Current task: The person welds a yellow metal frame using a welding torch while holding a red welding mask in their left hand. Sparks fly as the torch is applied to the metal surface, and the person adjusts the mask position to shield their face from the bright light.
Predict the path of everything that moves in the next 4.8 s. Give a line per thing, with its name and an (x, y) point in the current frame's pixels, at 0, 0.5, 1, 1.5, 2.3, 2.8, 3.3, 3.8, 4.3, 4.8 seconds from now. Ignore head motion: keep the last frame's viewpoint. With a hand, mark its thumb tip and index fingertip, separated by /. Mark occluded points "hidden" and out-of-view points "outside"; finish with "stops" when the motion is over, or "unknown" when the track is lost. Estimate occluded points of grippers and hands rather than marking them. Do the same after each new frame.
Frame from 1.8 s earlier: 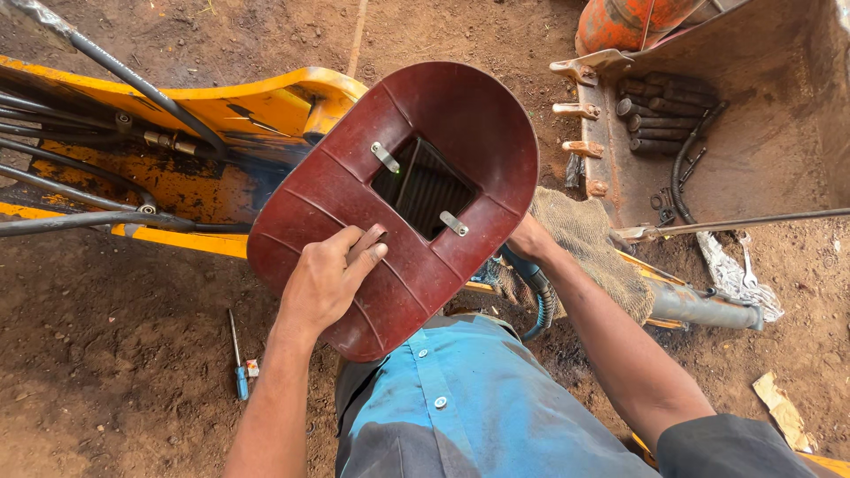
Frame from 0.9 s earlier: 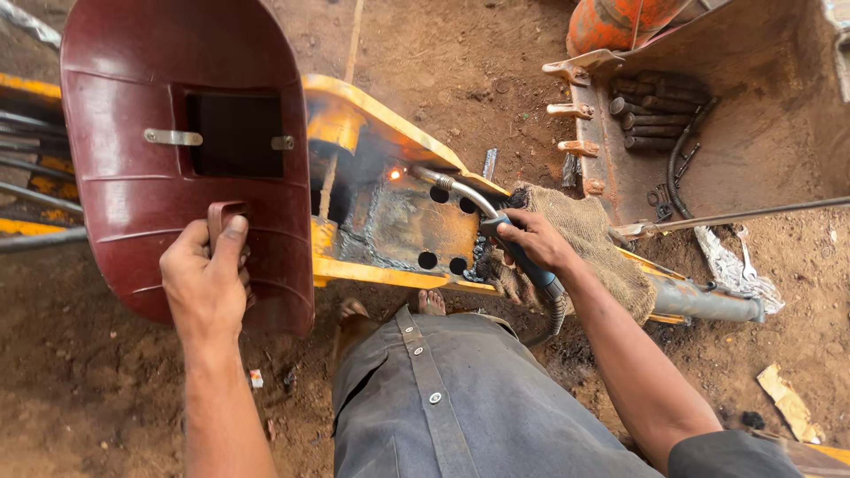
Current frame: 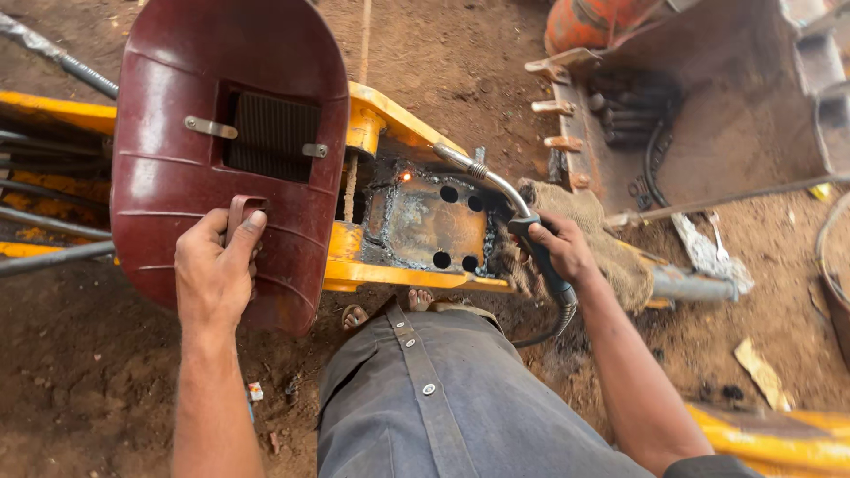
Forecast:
red welding mask: (232, 159) (256, 179) (282, 181) (283, 172) (382, 203) (374, 204) (258, 174) (293, 175) (291, 175) (384, 206)
welding torch with blue handle: (527, 226) (511, 221) (491, 223) (483, 222) (498, 236) (498, 231) (491, 219) (487, 222) (487, 220) (501, 237)
left hand: (259, 212)/(255, 240) (289, 233)/(285, 259) (306, 232)/(299, 258) (308, 220)/(301, 254) (378, 244)/(355, 254) (373, 246)/(352, 260) (297, 225)/(294, 254) (319, 223)/(311, 259) (318, 226)/(309, 259) (377, 249)/(356, 258)
right hand: (529, 229)/(518, 221) (510, 224)/(501, 225) (490, 222)/(484, 224) (482, 221)/(477, 224) stops

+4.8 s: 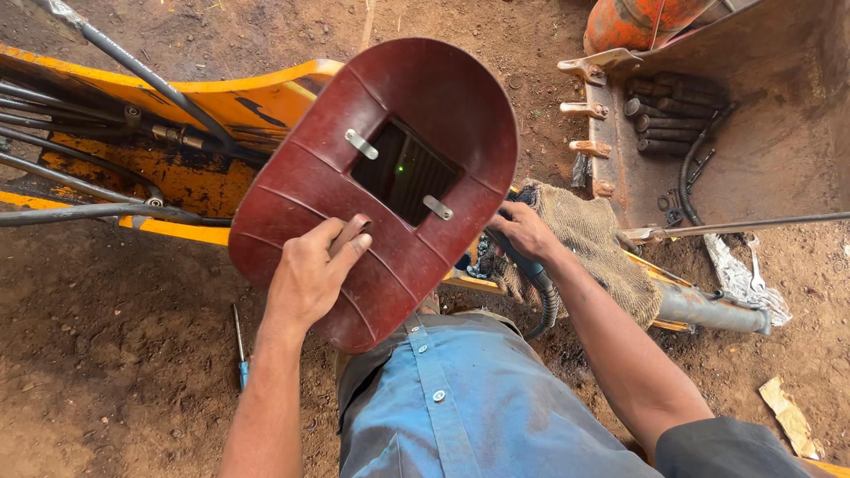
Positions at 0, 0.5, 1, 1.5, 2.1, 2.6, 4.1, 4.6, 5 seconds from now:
red welding mask: (376, 194) (352, 184) (282, 160) (312, 166) (370, 191) (287, 161) (375, 192) (278, 161) (282, 163)
welding torch with blue handle: (502, 235) (488, 218) (490, 218) (485, 218) (494, 229) (491, 216) (498, 231) (491, 217) (485, 218)
left hand: (365, 236)/(346, 243) (349, 228)/(338, 227) (304, 210)/(304, 236) (323, 215)/(314, 233) (363, 232)/(344, 242) (307, 210)/(296, 240) (369, 234)/(353, 243) (303, 212)/(302, 237) (305, 211)/(304, 239)

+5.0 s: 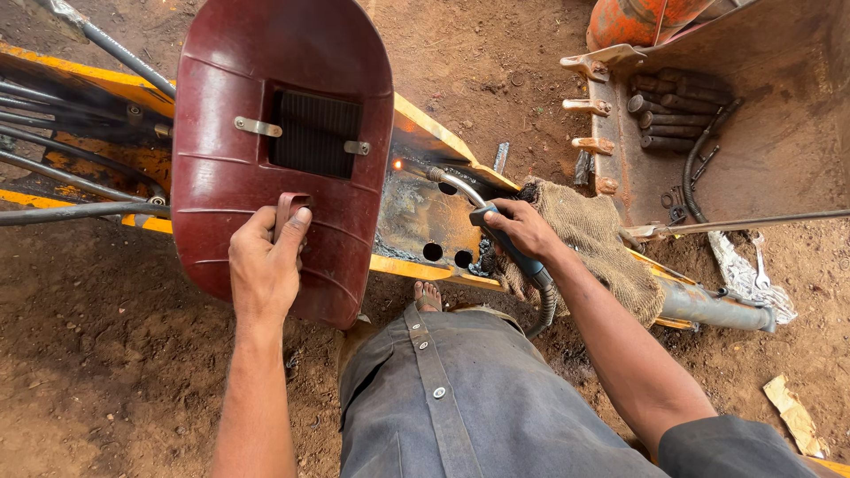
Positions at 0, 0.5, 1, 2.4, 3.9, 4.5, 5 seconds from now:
red welding mask: (282, 159) (347, 176) (368, 186) (293, 161) (232, 159) (216, 167) (142, 221)
welding torch with blue handle: (486, 215) (484, 215) (487, 218) (486, 217) (500, 220) (509, 233) (518, 267)
left hand: (305, 208)/(305, 236) (346, 224)/(335, 230) (360, 231)/(345, 239) (312, 213)/(304, 240) (272, 211)/(278, 232) (259, 222)/(267, 240) (171, 254)/(187, 253)
right hand: (486, 214)/(481, 216) (480, 212)/(476, 213) (481, 214)/(476, 212) (483, 217)/(480, 219) (499, 219)/(494, 218) (510, 232)/(503, 230) (519, 269)/(513, 257)

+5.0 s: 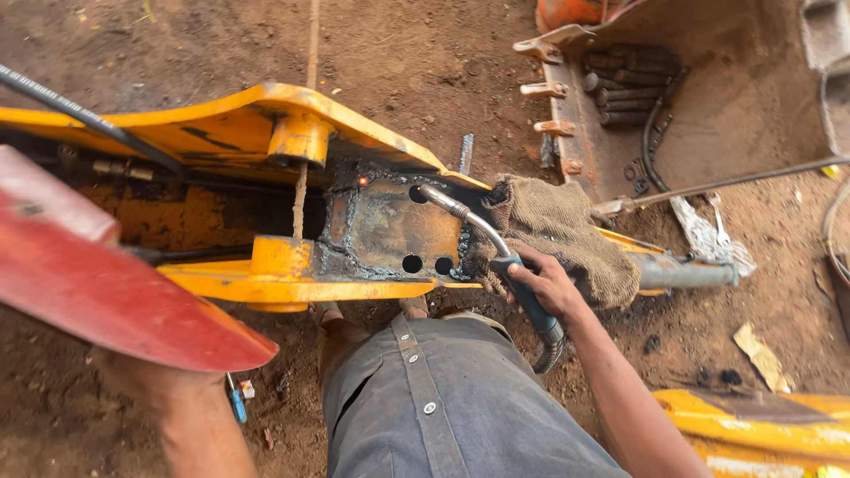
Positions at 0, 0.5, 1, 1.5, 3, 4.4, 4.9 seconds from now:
red welding mask: (100, 272) (65, 138) (111, 85) (153, 88) (367, 203) (88, 178) (90, 156)
welding torch with blue handle: (507, 266) (495, 299) (476, 335) (485, 305) (493, 284) (490, 271) (479, 298)
left hand: (139, 305)/(157, 298) (133, 204)/(104, 176) (112, 115)/(148, 143) (180, 161)/(186, 180) (350, 238)/(322, 250) (127, 231)/(133, 256) (124, 212)/(129, 236)
right hand: (509, 269)/(502, 256) (494, 291)/(485, 310) (471, 338)/(465, 342) (475, 304)/(477, 315) (457, 239)/(459, 258) (486, 264)/(483, 285) (469, 293)/(473, 308)

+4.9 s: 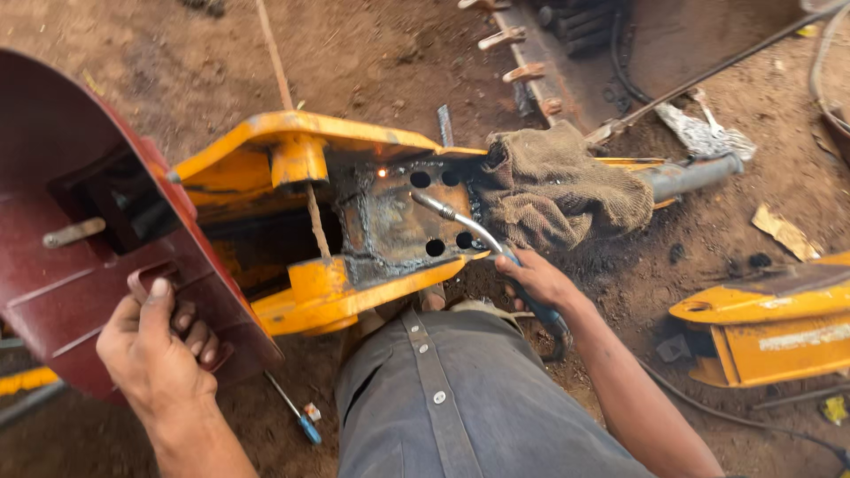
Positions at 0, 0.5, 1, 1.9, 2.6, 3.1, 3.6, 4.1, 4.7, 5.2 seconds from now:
red welding mask: (106, 236) (101, 188) (109, 179) (105, 209) (330, 224) (341, 230) (339, 233) (135, 212) (149, 251) (158, 306)
welding torch with blue handle: (507, 259) (490, 291) (475, 315) (484, 242) (491, 263) (507, 278) (502, 273) (485, 242) (511, 251) (507, 256)
left hand: (156, 281)/(169, 302) (128, 231)/(139, 259) (135, 218)/(137, 246) (159, 266)/(168, 288) (313, 263)/(303, 272) (325, 272)/(314, 277) (324, 274)/(312, 278) (189, 265)/(204, 285) (209, 300)/(223, 320) (224, 348)/(240, 364)
right hand: (497, 258)/(503, 270) (481, 291)/(484, 302) (461, 318)/(469, 327) (470, 238)/(479, 257) (465, 245)/(475, 261) (466, 238)/(479, 265) (463, 235)/(480, 261) (474, 241)/(482, 260) (502, 252)/(512, 269) (496, 260)/(497, 272)

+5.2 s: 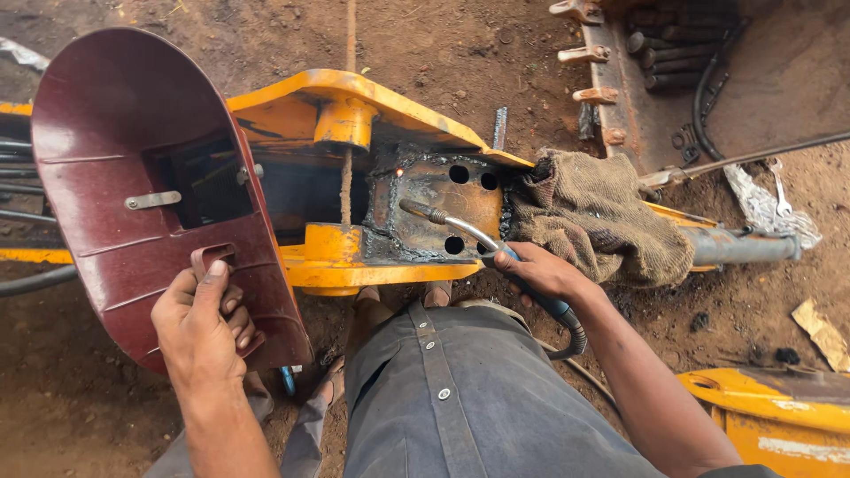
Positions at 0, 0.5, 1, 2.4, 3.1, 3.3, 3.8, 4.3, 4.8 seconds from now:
red welding mask: (166, 206) (160, 202) (187, 140) (346, 206) (332, 191) (265, 146) (162, 129) (286, 180) (306, 194)
welding torch with blue handle: (505, 254) (496, 235) (462, 237) (523, 299) (506, 273) (481, 233) (447, 216) (453, 217) (490, 260)
left hand: (215, 261)/(226, 280) (216, 255)/(222, 277) (217, 192)/(220, 210) (313, 234)/(316, 229) (303, 221)/(297, 222) (257, 193)/(260, 207) (185, 193)/(192, 209) (271, 221)/(262, 228) (287, 230)/(280, 233)
right hand: (492, 254)/(492, 268) (488, 230)/(490, 246) (449, 232)/(456, 252) (477, 254)/(477, 237) (474, 237)/(480, 245) (464, 228)/(475, 244) (428, 209)/(447, 231) (429, 207)/(440, 227) (439, 216)/(461, 245)

